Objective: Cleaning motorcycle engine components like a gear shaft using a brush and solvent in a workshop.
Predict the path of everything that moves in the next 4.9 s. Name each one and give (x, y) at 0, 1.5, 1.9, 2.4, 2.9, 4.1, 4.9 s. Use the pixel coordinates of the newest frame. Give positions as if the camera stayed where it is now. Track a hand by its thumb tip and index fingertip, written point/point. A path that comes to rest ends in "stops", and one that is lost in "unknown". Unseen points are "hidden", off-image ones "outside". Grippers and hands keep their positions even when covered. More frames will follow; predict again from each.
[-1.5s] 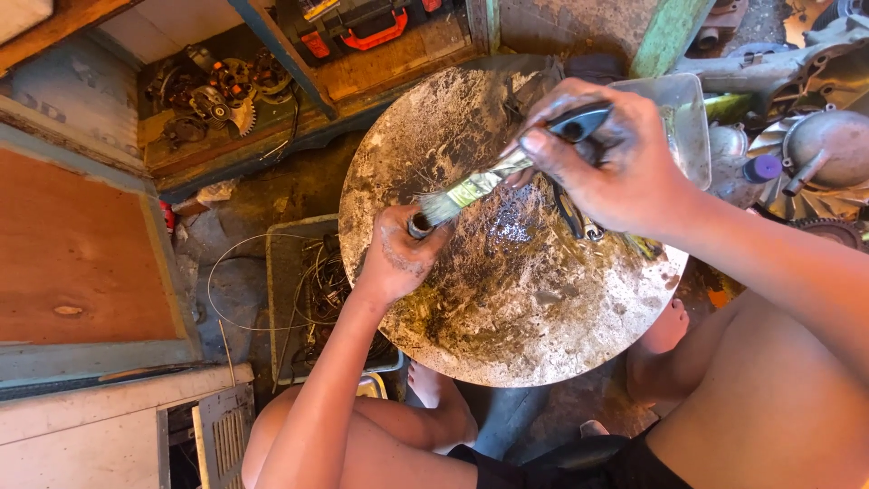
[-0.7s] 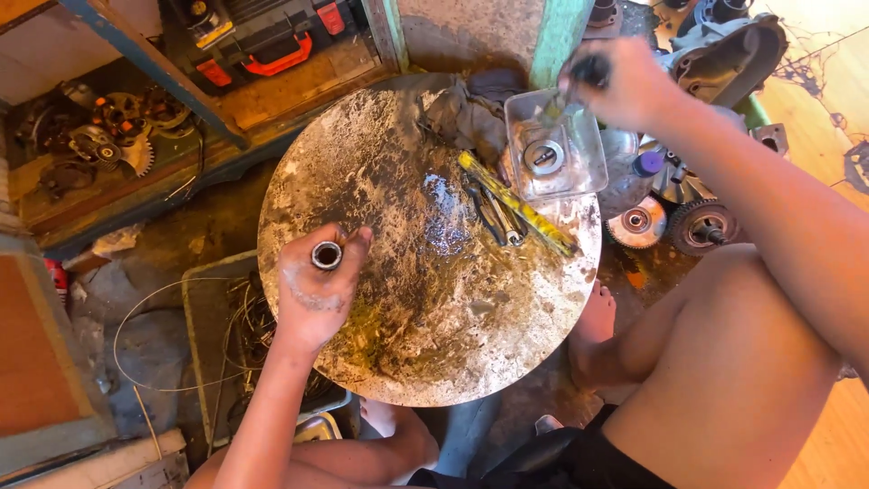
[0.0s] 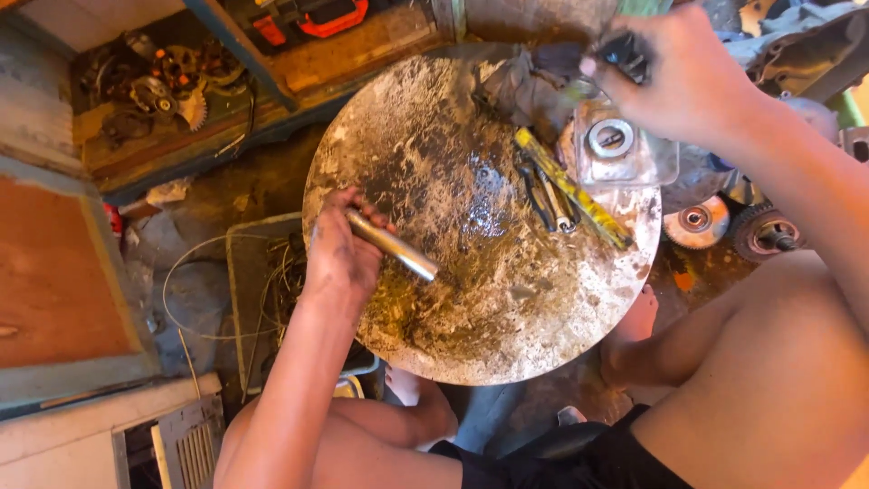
hollow steel shaft: (391, 244) (385, 233) (385, 233) (408, 242) (685, 139) (649, 143) (684, 148)
paintbrush with dark handle: (597, 75) (613, 150) stops
large clear plastic bottle: (695, 183) (695, 183) (710, 183) (713, 169) (702, 164) (716, 174) (718, 187)
purple bottle cap: (731, 155) (731, 155) (727, 152) (727, 140) (718, 138) hidden hidden
left hand: (348, 193)/(357, 190) (382, 187)/(402, 190) (383, 186)/(402, 188) (414, 200)/(429, 199) (713, 165)/(702, 147) (679, 169)/(675, 150) (694, 182)/(668, 147)
right hand: (594, 71)/(601, 68) (733, 158)/(743, 137) (702, 155)/(733, 153) (700, 142)/(719, 135) (679, 151)/(709, 137) (687, 161)/(709, 162) (675, 187)/(720, 151)

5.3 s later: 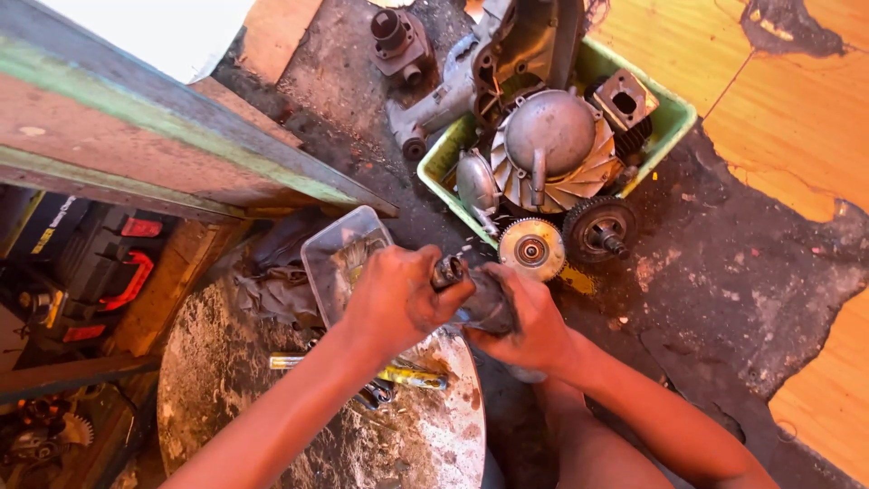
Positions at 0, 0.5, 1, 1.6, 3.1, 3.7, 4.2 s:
hollow steel shaft: (441, 276) (367, 338) (289, 437) (296, 357) (324, 313) (284, 347) (251, 416)
large clear plastic bottle: (496, 312) (501, 344) (463, 400) (556, 192) (372, 137) (424, 164) (428, 302)
purple bottle cap: hidden hidden (344, 397) (315, 349) (342, 309) (303, 335) (280, 386)
left hand: (474, 276)/(430, 294) (428, 292)/(407, 329) (352, 464)/(345, 443) (335, 363)/(320, 362) (357, 317)/(340, 320) (323, 341)/(315, 342) (319, 396)/(290, 369)
right hand: (466, 324)/(481, 268) (453, 355)/(479, 296) (434, 420)/(404, 348) (432, 258)/(380, 231) (305, 324)/(310, 297) (349, 319)/(325, 309) (356, 374)/(283, 348)

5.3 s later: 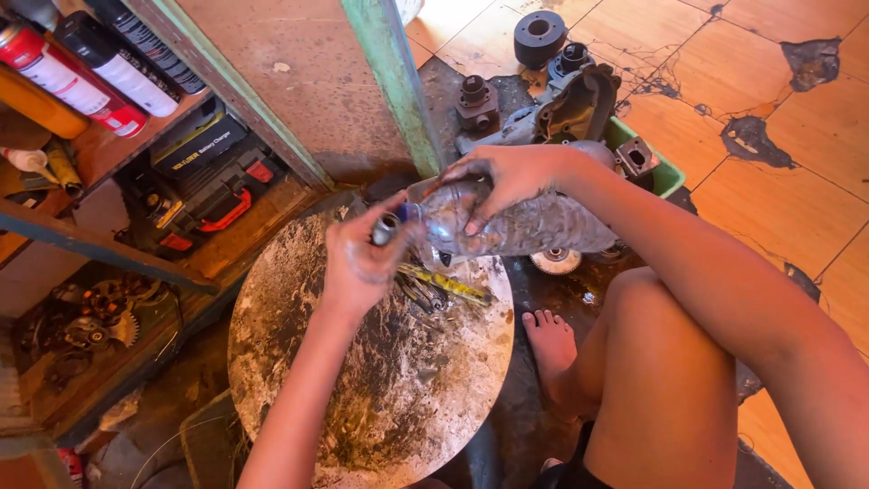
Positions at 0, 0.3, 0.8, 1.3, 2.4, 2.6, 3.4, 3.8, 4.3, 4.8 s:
hollow steel shaft: (384, 231) (405, 216) (347, 310) (303, 377) (290, 378) (290, 380) (324, 334) (320, 327) (317, 325) (323, 337)
paintbrush with dark handle: (440, 249) (440, 249) (440, 249) (440, 249) (436, 200) (444, 201) (289, 325) (299, 317) (301, 374) (304, 344)
large clear plastic bottle: (516, 217) (522, 222) (503, 202) (486, 191) hidden hidden hidden hidden hidden hidden
purple bottle cap: (403, 213) (422, 206) (490, 129) (483, 153) hidden hidden hidden hidden hidden hidden
left hand: (427, 230)/(415, 209) (432, 214)/(433, 205) (356, 254)/(364, 262) (284, 328)/(317, 320) (275, 341)/(303, 332) (273, 344)/(304, 334) (297, 305)/(326, 296) (289, 293)/(332, 291) (295, 295)/(325, 295) (300, 300)/(333, 301)
right hand: (469, 245)/(441, 209) (481, 232)/(448, 205) (486, 186)/(505, 149) (487, 185)/(510, 158) (437, 209)/(434, 205) (446, 207)/(443, 204) (311, 325)/(305, 324) (321, 296)/(310, 300) (332, 368)/(309, 376) (328, 345)/(313, 348)

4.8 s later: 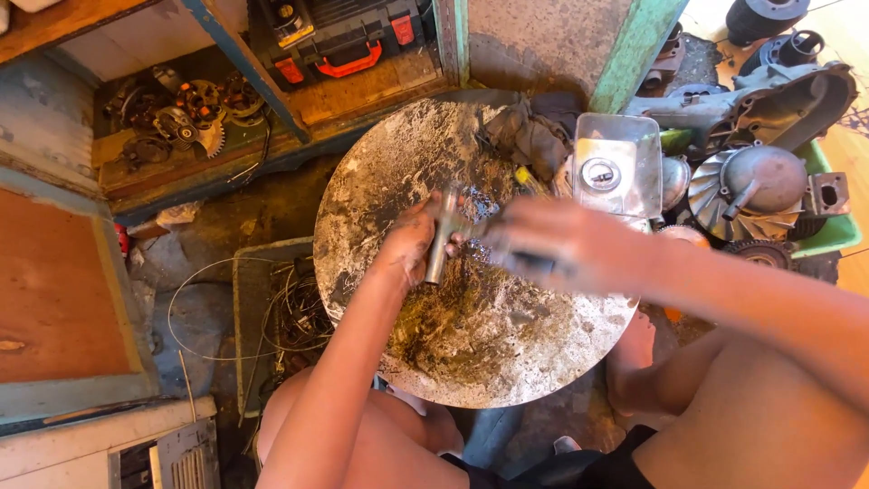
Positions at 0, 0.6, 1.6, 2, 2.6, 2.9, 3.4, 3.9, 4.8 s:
hollow steel shaft: (441, 238) (442, 243) (438, 234) (431, 250) (427, 259) (429, 253) (427, 260) (422, 258) (426, 249)
paintbrush with dark handle: (496, 244) (517, 202) (485, 280) (507, 182) (505, 187) (493, 242) (503, 210) (493, 268) (654, 114)
left hand: (437, 190)/(464, 205) (440, 193)/(466, 217) (435, 194)/(457, 226) (431, 197)/(452, 220) (433, 204)/(458, 224) (436, 203)/(453, 222) (432, 196)/(462, 227) (429, 197)/(448, 231) (429, 207)/(445, 215)
right hand: (504, 255)/(489, 251) (521, 212)/(507, 206) (499, 288)/(480, 286) (513, 188)/(502, 183) (517, 180)/(509, 178) (496, 245)/(487, 249) (504, 222)/(495, 214) (502, 269)/(485, 259) (652, 119)/(648, 122)

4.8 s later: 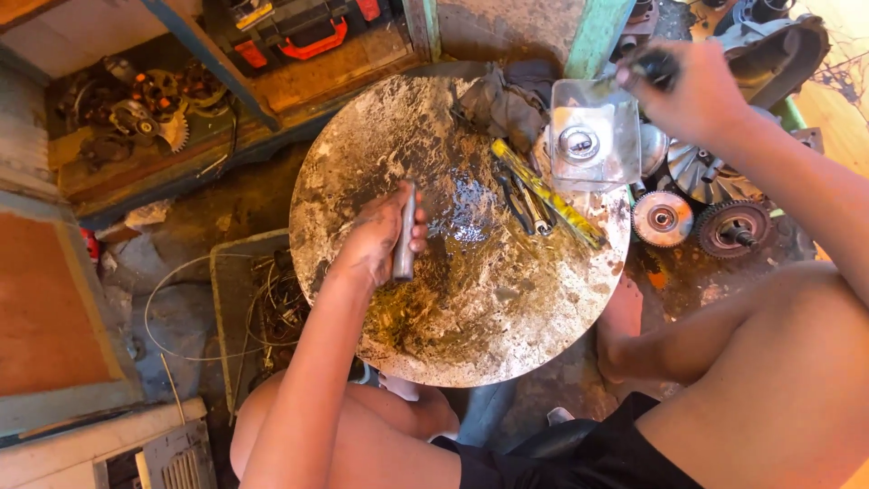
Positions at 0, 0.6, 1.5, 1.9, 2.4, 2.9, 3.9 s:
hollow steel shaft: (405, 232) (430, 207) (406, 238) (400, 229) (411, 239) (417, 222) (361, 202)
paintbrush with dark handle: (627, 76) (466, 249) (479, 187) (469, 221) (472, 217) (446, 293) (461, 239)
left hand: (405, 189)/(421, 195) (407, 159)/(452, 187) (405, 182)/(426, 188) (396, 167)/(430, 196) (421, 198)/(430, 192) (417, 180)/(436, 197) (337, 173)/(357, 181)
right hand: (625, 80)/(622, 84) (479, 254)/(459, 257) (493, 184)/(477, 177) (493, 234)/(467, 243) (480, 216)/(464, 213) (466, 304)/(436, 304) (475, 250)/(465, 245)

